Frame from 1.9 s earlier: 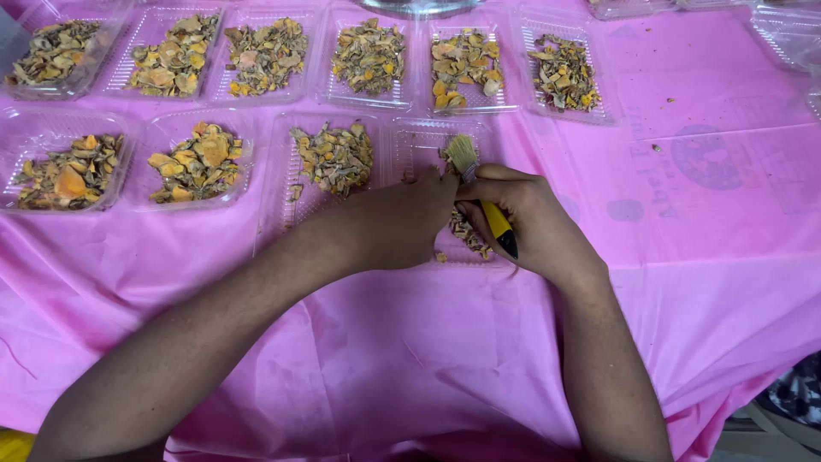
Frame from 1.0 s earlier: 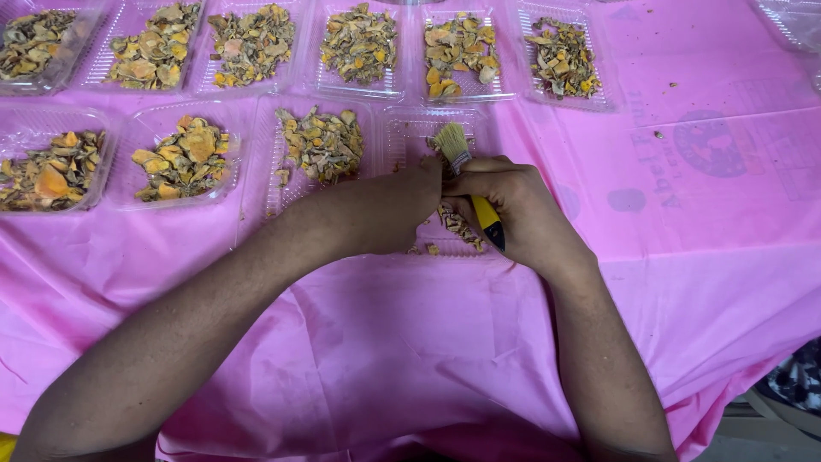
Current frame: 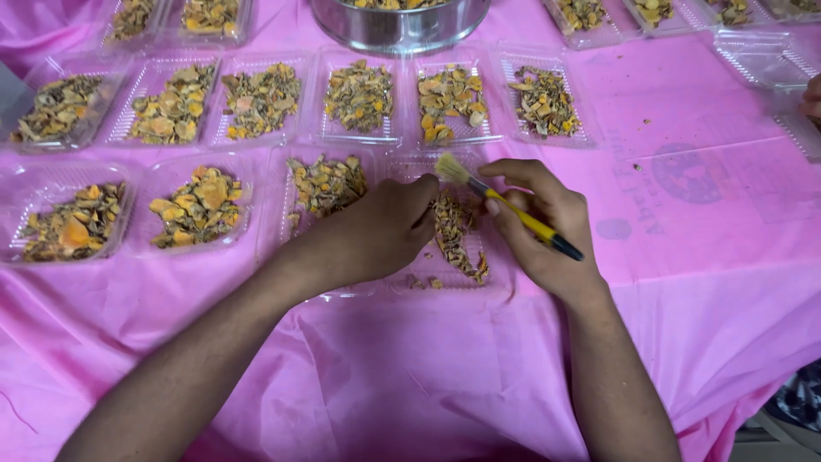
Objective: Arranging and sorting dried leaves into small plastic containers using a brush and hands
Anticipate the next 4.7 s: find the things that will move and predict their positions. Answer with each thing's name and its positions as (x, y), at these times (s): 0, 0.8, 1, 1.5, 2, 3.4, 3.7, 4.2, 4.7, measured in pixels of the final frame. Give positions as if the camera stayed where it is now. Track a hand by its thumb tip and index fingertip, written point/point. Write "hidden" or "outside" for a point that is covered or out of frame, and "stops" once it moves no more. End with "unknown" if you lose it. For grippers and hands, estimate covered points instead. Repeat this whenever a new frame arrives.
yellow-handled paintbrush: (508, 208) (523, 226) (513, 237) (514, 230) (552, 222) (533, 219) (529, 220) (522, 209) (515, 208)
pinch of dried leaves: hidden (417, 155) (417, 151) (425, 162) (436, 191) (422, 174) (365, 152) hidden hidden
left hand: (426, 215)/(422, 219) (419, 163)/(428, 171) (419, 160)/(429, 166) (421, 174)/(430, 185) (426, 203)/(427, 209) (422, 182)/(416, 191) (358, 166)/(367, 173) (356, 203)/(366, 207) (401, 221)/(395, 205)
right hand: (489, 201)/(482, 170) (496, 218)/(481, 202) (489, 225)/(475, 210) (507, 220)/(490, 198) (502, 222)/(489, 208) (531, 218)/(527, 197) (515, 211)/(509, 197) (504, 199)/(499, 182) (492, 205)/(480, 190)

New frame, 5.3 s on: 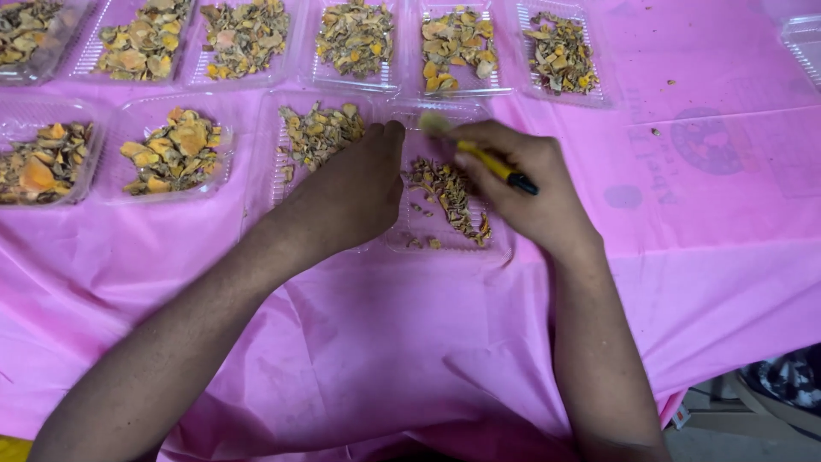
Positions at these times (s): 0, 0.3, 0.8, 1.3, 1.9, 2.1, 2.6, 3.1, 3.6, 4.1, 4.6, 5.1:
yellow-handled paintbrush: (476, 153) (467, 165) (498, 187) (511, 235) (537, 223) (539, 206) (581, 222) (574, 194) (599, 168) (581, 163) (544, 155) (504, 187)
small pile of dried leaf crumbs: (448, 194) (444, 203) (440, 196) (428, 195) (432, 191) (437, 192) (438, 193) (441, 181) (457, 183) (477, 193) (479, 186) (479, 186)
left hand: (391, 181)/(393, 160) (366, 165)/(378, 137) (367, 171)/(381, 145) (352, 189)/(383, 160) (352, 192)/(384, 161) (358, 185)/(384, 153) (356, 181)/(382, 162) (352, 187)/(389, 158) (436, 191)/(422, 181) (421, 191)/(438, 193) (408, 206)/(417, 186) (422, 200)/(428, 172)
right hand: (452, 159)/(442, 136) (446, 167)/(427, 149) (473, 183)/(457, 176) (481, 235)/(464, 223) (508, 227)/(493, 216) (506, 204)/(493, 193) (550, 225)/(531, 218) (542, 192)/(527, 186) (568, 157)/(554, 151) (556, 149)/(543, 148) (522, 144)/(509, 138) (487, 170)/(476, 176)

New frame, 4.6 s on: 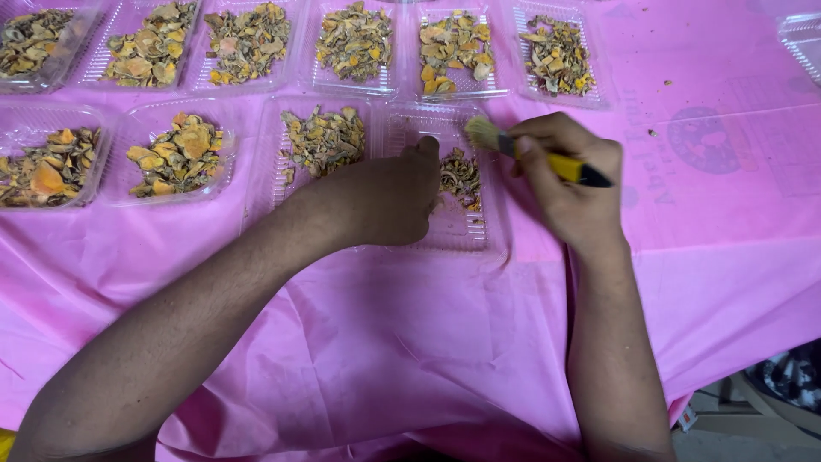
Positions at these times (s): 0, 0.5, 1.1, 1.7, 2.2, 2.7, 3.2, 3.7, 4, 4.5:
yellow-handled paintbrush: (536, 154) (497, 186) (496, 185) (538, 161) (524, 168) (519, 167) (530, 161) (509, 190) (516, 194) (526, 197)
left hand: (404, 206)/(414, 186) (419, 199)/(425, 172) (432, 192)/(432, 168) (423, 198)/(430, 176) (432, 196)/(441, 178) (445, 208)/(457, 196) (449, 184)/(461, 169) (425, 124)/(428, 145) (430, 117)/(422, 140) (416, 114)/(419, 134)
right hand: (515, 143)/(502, 137) (481, 169)/(469, 176) (476, 165)/(462, 164) (529, 137)/(513, 131) (510, 146)/(496, 144) (504, 145)/(490, 143) (521, 138)/(505, 127) (490, 173)/(476, 151) (505, 171)/(489, 147) (511, 167)/(490, 161)

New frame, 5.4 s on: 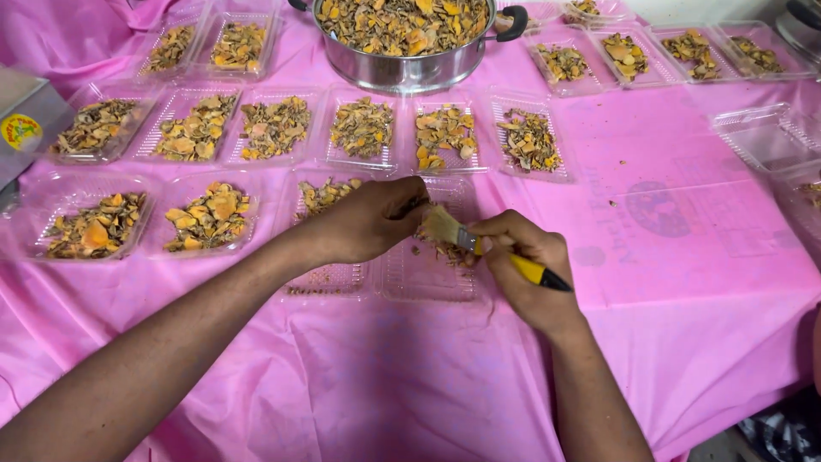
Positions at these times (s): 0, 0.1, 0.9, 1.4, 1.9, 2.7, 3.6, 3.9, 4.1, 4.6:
yellow-handled paintbrush: (496, 254) (514, 240) (496, 248) (507, 242) (483, 243) (495, 245) (515, 231) (517, 233) (503, 249) (601, 209)
pinch of dried leaves: (423, 210) (424, 209) (416, 213) (411, 216) (407, 194) (413, 200) (423, 204) (421, 205) (417, 190) hidden
left hand: (421, 212)/(422, 214) (419, 215)/(426, 214) (413, 223)/(416, 227) (397, 223)/(406, 224) (406, 192)/(410, 197) (410, 192)/(408, 197) (415, 195)/(418, 203) (414, 198)/(419, 204) (410, 191)/(417, 194) (312, 219)/(304, 231)
right hand: (482, 241)/(468, 231) (499, 227)/(484, 213) (476, 237)/(461, 222) (474, 242)/(458, 233) (474, 237)/(460, 216) (479, 229)/(467, 217) (513, 217)/(501, 196) (508, 218)/(496, 200) (480, 236)/(467, 223) (604, 191)/(598, 185)

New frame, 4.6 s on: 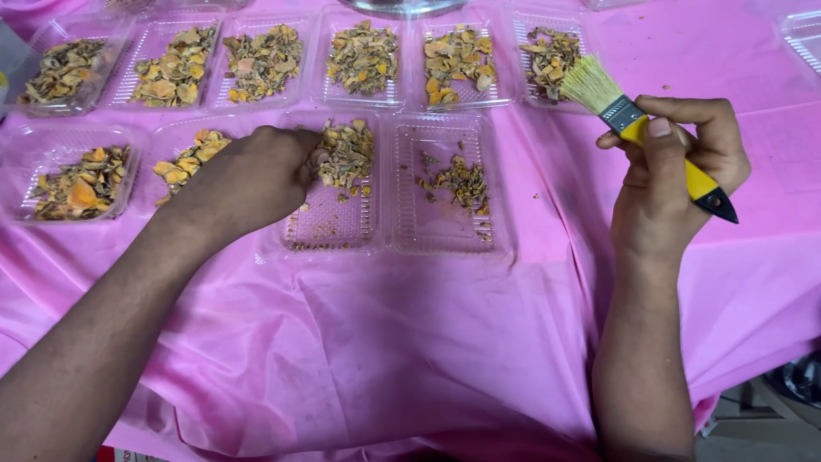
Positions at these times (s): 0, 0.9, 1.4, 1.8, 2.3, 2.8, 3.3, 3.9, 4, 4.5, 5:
yellow-handled paintbrush: (649, 141) (634, 143) (515, 169) (445, 188) (487, 199) (507, 165) (530, 153) (525, 157) (525, 156) (508, 172) (506, 173)
small pile of dried leaf crumbs: (460, 184) (460, 184) (460, 184) (447, 177) (426, 168) (449, 186) (481, 195) stops
left hand: (310, 168)/(302, 182) (525, 212)/(535, 218) (345, 145)/(339, 143) (386, 196)/(380, 186) (386, 200)/(385, 193) (403, 216)/(409, 186) (470, 214)/(444, 172) (480, 207)/(467, 185) (472, 208)/(465, 191) (451, 204)/(457, 204) (438, 217)/(450, 189)
right hand: (657, 119)/(648, 112) (638, 123)/(629, 116) (491, 171)/(498, 151) (416, 198)/(410, 180) (469, 210)/(460, 199) (489, 163)/(479, 154) (516, 144)/(507, 135) (519, 143)/(508, 147) (521, 141)/(508, 147) (496, 161)/(492, 165) (492, 162)/(489, 157)

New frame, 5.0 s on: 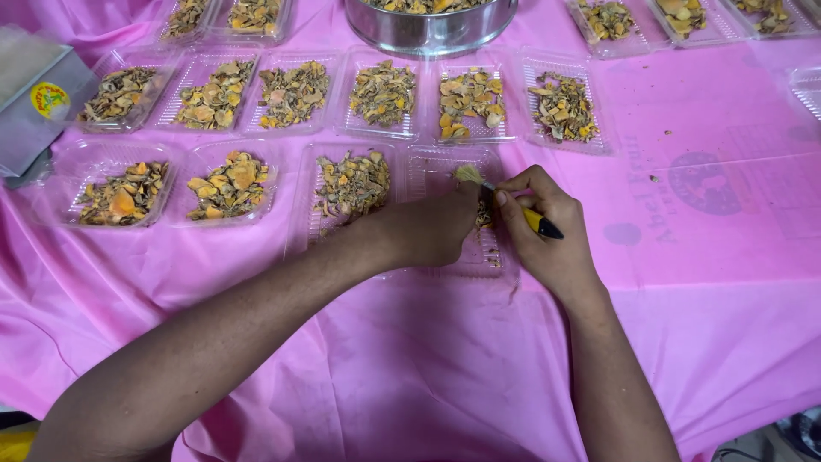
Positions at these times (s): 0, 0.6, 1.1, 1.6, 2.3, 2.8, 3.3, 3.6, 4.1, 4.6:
yellow-handled paintbrush: (509, 205) (506, 210) (510, 208) (514, 207) (542, 214) (534, 217) (535, 214) (547, 206) (525, 215) (546, 206)
pinch of dried leaves: hidden hidden hidden (455, 203) (443, 191) (447, 196) (451, 190) (446, 188) (443, 174) (442, 154)
left hand: (444, 243)/(457, 217) (462, 240)/(471, 222) (459, 232)/(467, 222) (450, 205)/(444, 213) (434, 198)/(438, 206) (430, 201)/(446, 202) (443, 196)/(444, 204) (437, 194)/(442, 200) (438, 178)/(444, 186) (434, 160)/(441, 167)
right hand: (496, 195)/(494, 190) (498, 200)/(492, 195) (505, 193)/(499, 194) (504, 196)/(497, 190) (533, 204)/(519, 191) (523, 207)/(506, 200) (533, 199)/(520, 188) (551, 189)/(535, 178) (521, 205)/(507, 194) (558, 191)/(542, 179)

